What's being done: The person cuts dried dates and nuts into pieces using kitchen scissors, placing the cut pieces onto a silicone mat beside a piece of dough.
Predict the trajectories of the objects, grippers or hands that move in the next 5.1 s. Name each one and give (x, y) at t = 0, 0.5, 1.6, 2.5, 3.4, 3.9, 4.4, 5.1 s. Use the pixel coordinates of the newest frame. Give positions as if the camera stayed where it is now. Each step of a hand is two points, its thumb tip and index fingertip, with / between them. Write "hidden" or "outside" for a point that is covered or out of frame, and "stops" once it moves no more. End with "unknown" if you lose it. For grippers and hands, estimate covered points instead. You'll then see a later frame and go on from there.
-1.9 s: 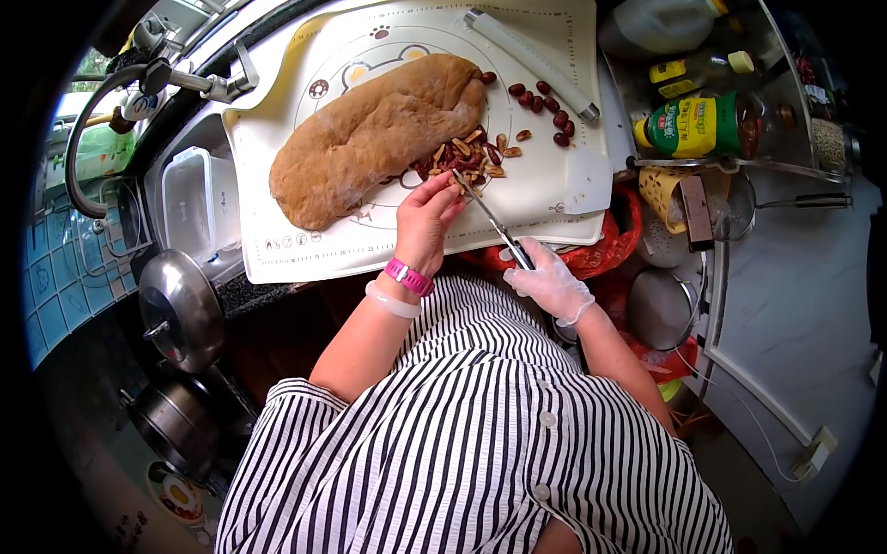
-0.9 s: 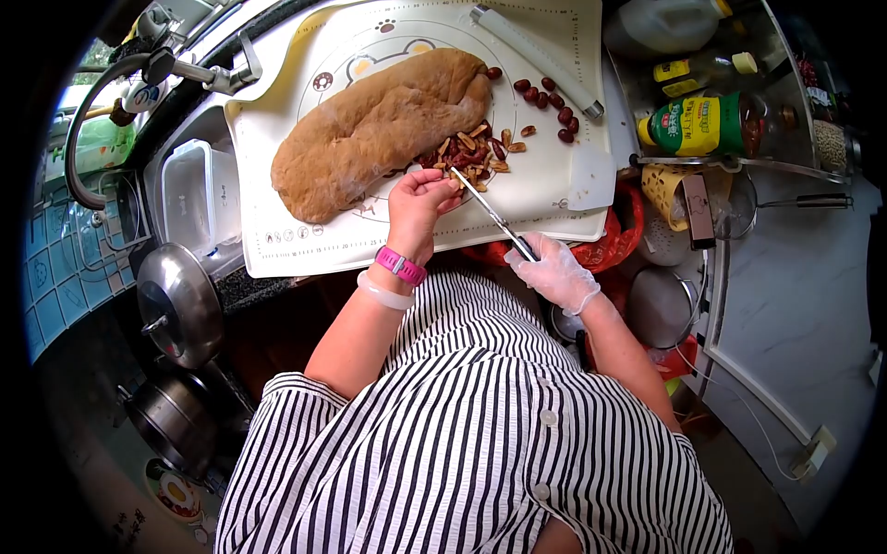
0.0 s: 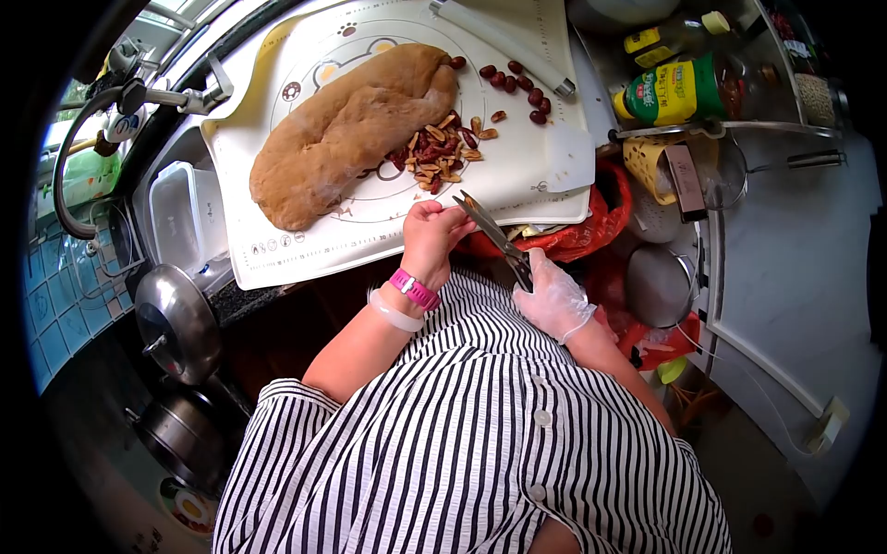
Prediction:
kitchen scissors: (507, 249) (527, 261) (551, 284) (558, 231) (484, 205) (482, 206) stops
dried red date: (460, 209) (488, 225) hidden hidden hidden hidden hidden hidden
dried red date: (498, 79) (498, 79) (498, 79) (491, 108) (431, 162) (424, 161) (427, 165) (426, 168)
left hand: (461, 209)/(444, 205) (485, 225)/(469, 219) (423, 177)/(426, 166) (497, 114)/(487, 112) (431, 164)/(431, 159) (417, 164)/(419, 157) (422, 169)/(422, 163) (417, 172)/(419, 165)
right hand: (519, 289)/(534, 263) (540, 296)/(554, 276) (558, 317)/(570, 293) (556, 278)/(561, 254) (500, 244)/(509, 224) (491, 246)/(501, 242) (489, 254)/(490, 239) (488, 251)/(497, 246)

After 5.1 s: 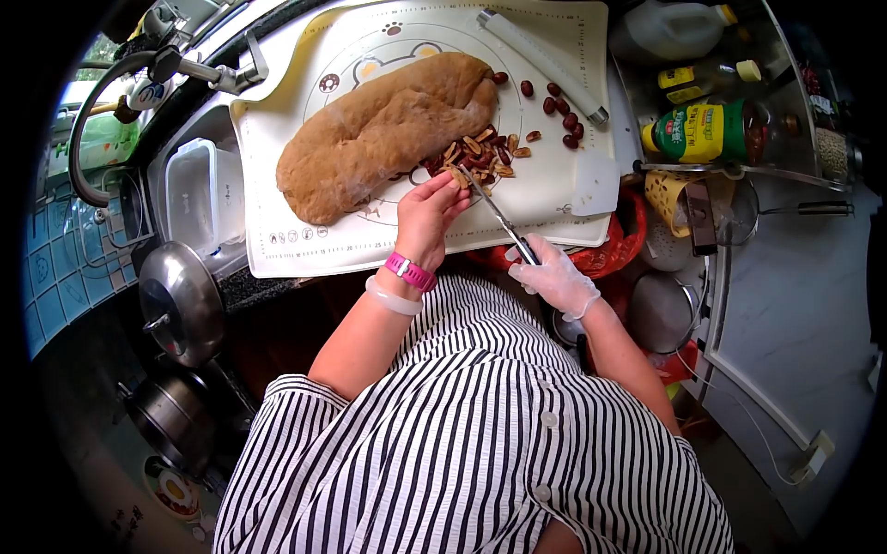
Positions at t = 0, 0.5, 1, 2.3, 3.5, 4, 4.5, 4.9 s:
kitchen scissors: (507, 226) (502, 228) (513, 222) (560, 305) (576, 299) (575, 255) (521, 225) (511, 223)
dried red date: (460, 179) (465, 182) (467, 179) (505, 215) hidden hidden hidden hidden
dried red date: (527, 89) (527, 89) (527, 89) (527, 89) hidden (529, 144) (481, 174) (470, 173)
left hand: (453, 182)/(455, 175) (459, 182)/(445, 180) (460, 176)/(440, 172) (500, 219)/(506, 213) (535, 106)/(538, 89) (527, 148)/(527, 138) (477, 182)/(481, 170) (467, 182)/(470, 169)
right hand: (513, 267)/(521, 262) (507, 272)/(508, 264) (515, 258)/(528, 249) (563, 333)/(575, 308) (578, 333)/(590, 312) (570, 299)/(579, 278) (531, 267)/(542, 231) (521, 264)/(535, 236)

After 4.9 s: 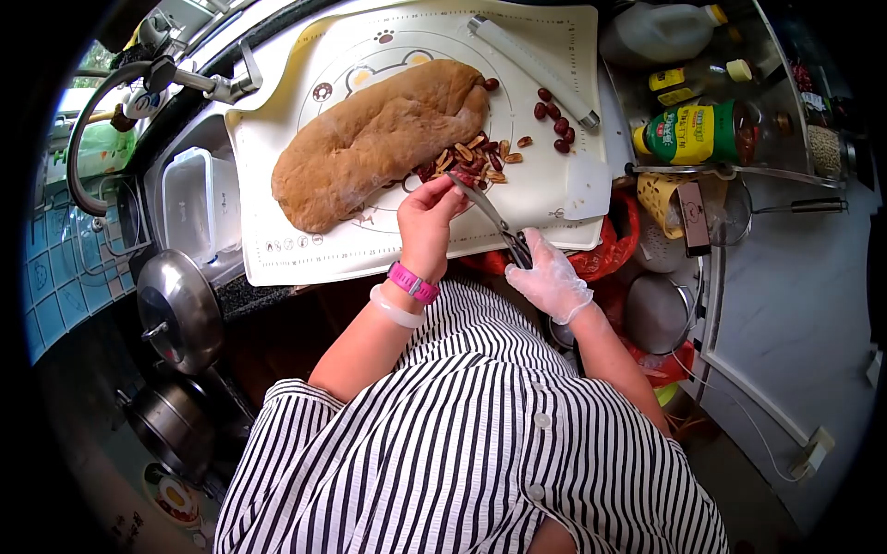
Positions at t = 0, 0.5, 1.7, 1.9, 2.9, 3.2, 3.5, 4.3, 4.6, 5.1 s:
kitchen scissors: (503, 229) (504, 229) (495, 233) (494, 233) (522, 264) (534, 281) (544, 298) (558, 300) (562, 289) (531, 233)
dried red date: (462, 180) (460, 181) (454, 185) (452, 188) (472, 218) (493, 237) (507, 254) hidden hidden hidden
dried red date: (491, 84) (491, 84) (491, 84) (491, 84) (491, 84) (491, 84) (491, 84) (491, 84) (488, 117) (484, 176)
left hand: (459, 189)/(462, 176) (456, 188)/(457, 178) (453, 189)/(448, 173) (451, 192)/(438, 179) (476, 225)/(464, 216) (493, 241)/(483, 231) (510, 260)/(502, 251) (478, 161)/(479, 150) (493, 89)/(491, 81) (478, 181)/(484, 173)
right hand: (513, 269)/(528, 241) (516, 266)/(529, 243) (508, 275)/(507, 266) (508, 276)/(506, 271) (536, 296)/(548, 277) (546, 313)/(559, 293) (555, 328)/(568, 309) (562, 331)/(576, 305) (564, 325)/(569, 306) (534, 276)/(542, 254)

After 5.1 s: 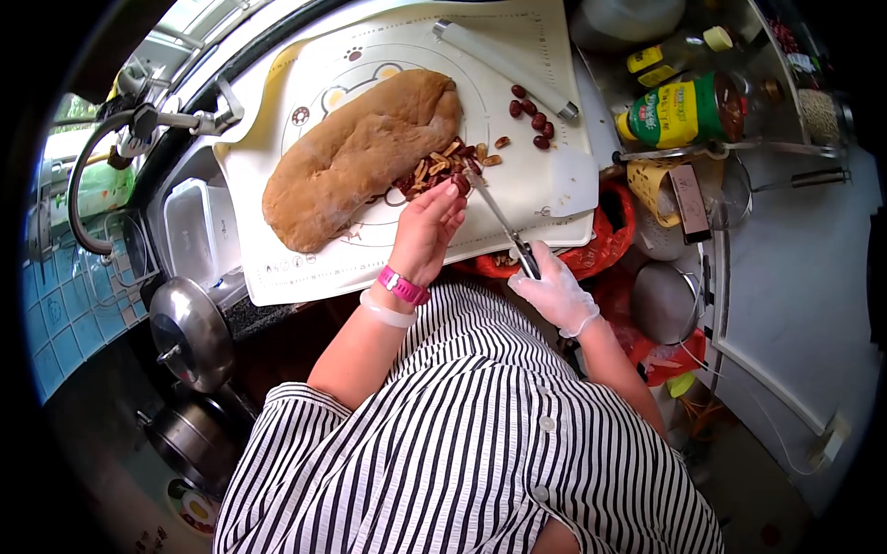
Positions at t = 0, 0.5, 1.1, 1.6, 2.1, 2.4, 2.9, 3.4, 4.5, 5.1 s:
kitchen scissors: (513, 235) (479, 230) (478, 231) (479, 237) (478, 239) (482, 238) (501, 252) (526, 276) (557, 299) (567, 277)
dried red date: (460, 183) (437, 187) (439, 193) (436, 191) (435, 199) (436, 201) (448, 211) (478, 238) hidden hidden
left hand: (451, 189)/(458, 180) (431, 195)/(437, 186) (429, 196)/(432, 191) (429, 198)/(429, 185) (431, 202)/(416, 198) (429, 201)/(414, 198) (442, 216)/(429, 210) (477, 243)/(468, 233) (428, 196)/(436, 180) (520, 114)/(510, 103)
right hand: (518, 279)/(526, 255) (494, 269)/(507, 246) (492, 264)/(505, 252) (489, 277)/(491, 268) (491, 279)/(491, 274) (492, 272)/(503, 267) (515, 285)/(529, 260) (543, 309)/(555, 291) (562, 332)/(575, 309) (562, 325)/(561, 314)

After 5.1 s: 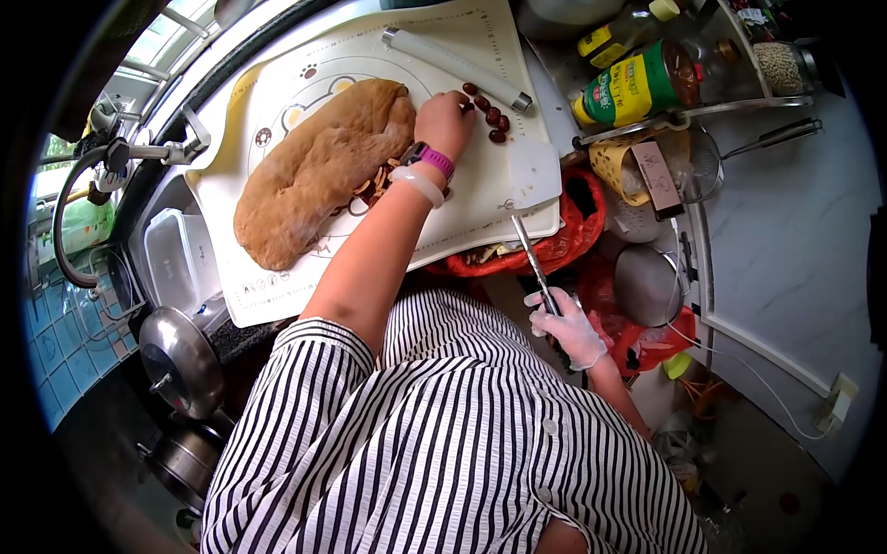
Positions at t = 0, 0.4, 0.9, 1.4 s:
kitchen scissors: (536, 267) (478, 230) (450, 228) (450, 227)
dried red date: (466, 107) (428, 177) (399, 191) (403, 190)
left hand: (472, 110)/(462, 101) (424, 187)/(426, 176) (399, 196)/(401, 187) (396, 197)/(396, 188)
right hand: (537, 316)/(535, 306) (482, 274)/(490, 253) (463, 265)/(475, 251) (463, 258)/(479, 245)

